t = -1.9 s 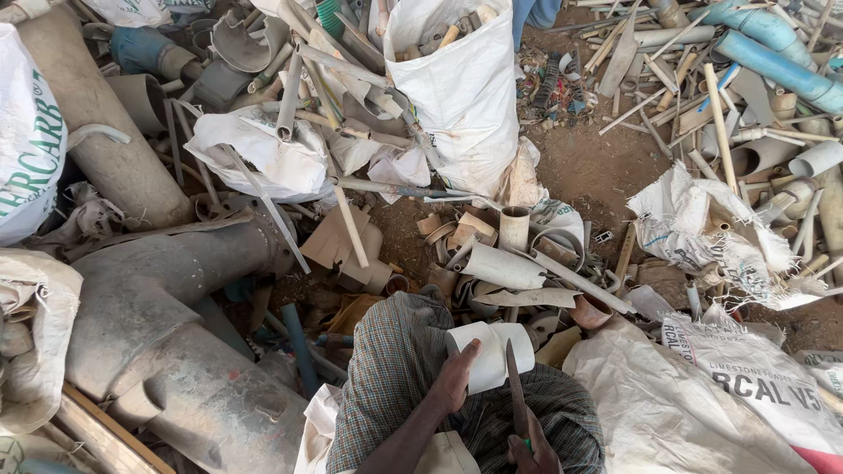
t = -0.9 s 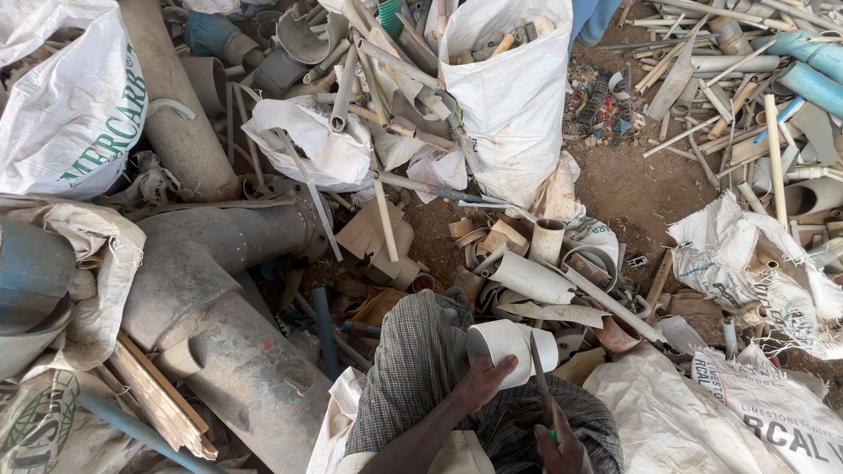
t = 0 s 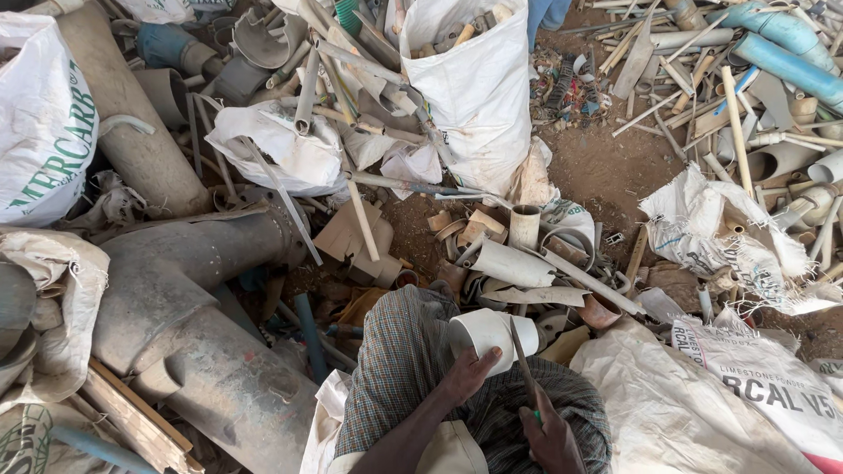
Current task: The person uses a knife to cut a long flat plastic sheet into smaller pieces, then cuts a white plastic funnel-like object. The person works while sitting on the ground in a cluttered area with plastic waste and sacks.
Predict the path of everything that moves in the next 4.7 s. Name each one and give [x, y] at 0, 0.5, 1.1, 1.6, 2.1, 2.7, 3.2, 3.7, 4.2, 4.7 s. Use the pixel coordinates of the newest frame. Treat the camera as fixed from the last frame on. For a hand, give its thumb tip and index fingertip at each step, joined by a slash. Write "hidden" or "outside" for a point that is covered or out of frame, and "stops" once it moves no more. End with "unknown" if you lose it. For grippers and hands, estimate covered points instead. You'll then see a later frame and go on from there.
knife with green handle: [529, 382] [532, 386] [530, 384] [541, 387] [546, 408] [546, 395] [526, 372] [520, 374] [515, 380] [532, 374]
left hand: [500, 353]/[500, 364] [500, 355]/[494, 373] [491, 340]/[495, 344] [487, 354]/[492, 337] [487, 344]/[493, 330] [480, 333]/[491, 329] [476, 337]/[476, 335] [473, 338]/[469, 338] [472, 334]/[477, 335] [473, 333]/[477, 333]
right hand: [531, 408]/[543, 384] [526, 407]/[538, 386] [527, 404]/[538, 376] [542, 418]/[555, 392] [543, 430]/[554, 399] [541, 429]/[557, 399] [524, 400]/[536, 376] [516, 397]/[529, 374] [511, 404]/[524, 381] [518, 401]/[533, 381]

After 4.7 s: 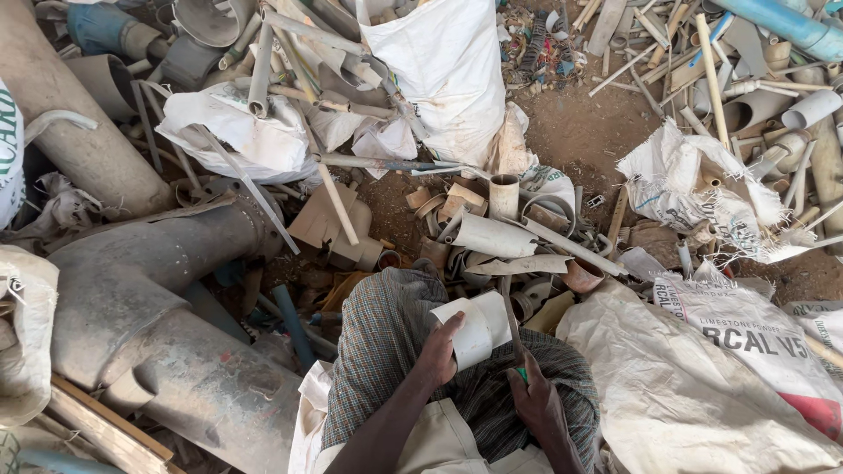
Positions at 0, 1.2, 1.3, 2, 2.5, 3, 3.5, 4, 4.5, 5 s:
white plastic pipe reducer fitting: [472, 328] [470, 315] [473, 316] [465, 304] [466, 297] [475, 297] stops
knife with green handle: [518, 346] [498, 342] [528, 336] [524, 347] [501, 345] [532, 334] [517, 347] [520, 347] [514, 349] [527, 346]
left hand: [455, 313]/[461, 312] [453, 305]/[450, 307] [451, 304]/[456, 303] [444, 296]/[455, 288] [451, 299]/[457, 295] [462, 302]/[468, 297] [469, 303]/[466, 307] [482, 319]/[478, 324] [484, 325]/[479, 329] [486, 329]/[485, 326]
right hand: [506, 375]/[520, 353] [502, 370]/[514, 346] [515, 368]/[527, 349] [515, 371]/[527, 352] [505, 373]/[512, 351] [518, 360]/[517, 363] [512, 371]/[513, 372] stops

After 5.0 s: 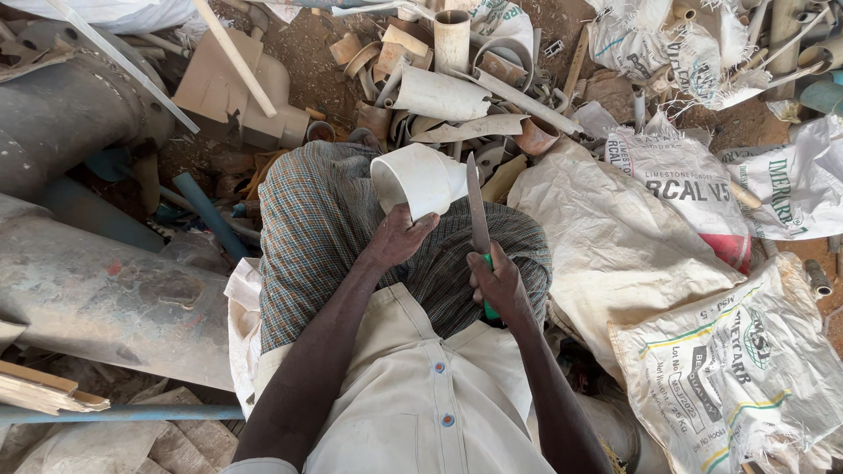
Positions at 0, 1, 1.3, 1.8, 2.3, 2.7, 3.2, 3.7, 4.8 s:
white plastic pipe reducer fitting: [419, 180] [423, 179] [423, 181] [417, 187] [413, 187] [417, 192] [416, 189] [419, 193] [445, 209]
knife with green handle: [479, 230] [488, 233] [479, 234] [461, 236] [460, 235] [477, 234] [476, 235] [482, 230] [508, 210]
left hand: [435, 216]/[433, 213] [439, 220]/[439, 210] [438, 217]/[436, 212] [413, 192]/[418, 198] [381, 176]/[398, 176] [379, 176]/[399, 171] [378, 176]/[401, 170] [380, 176]/[403, 175] [423, 206]/[430, 207]
right hand: [466, 257]/[467, 257] [471, 259]/[471, 255] [468, 259]/[469, 255] [456, 260]/[459, 265] [450, 261]/[451, 257] [466, 252]/[465, 256] [459, 255]/[459, 261] [470, 253]/[469, 253] [492, 230]/[490, 227]

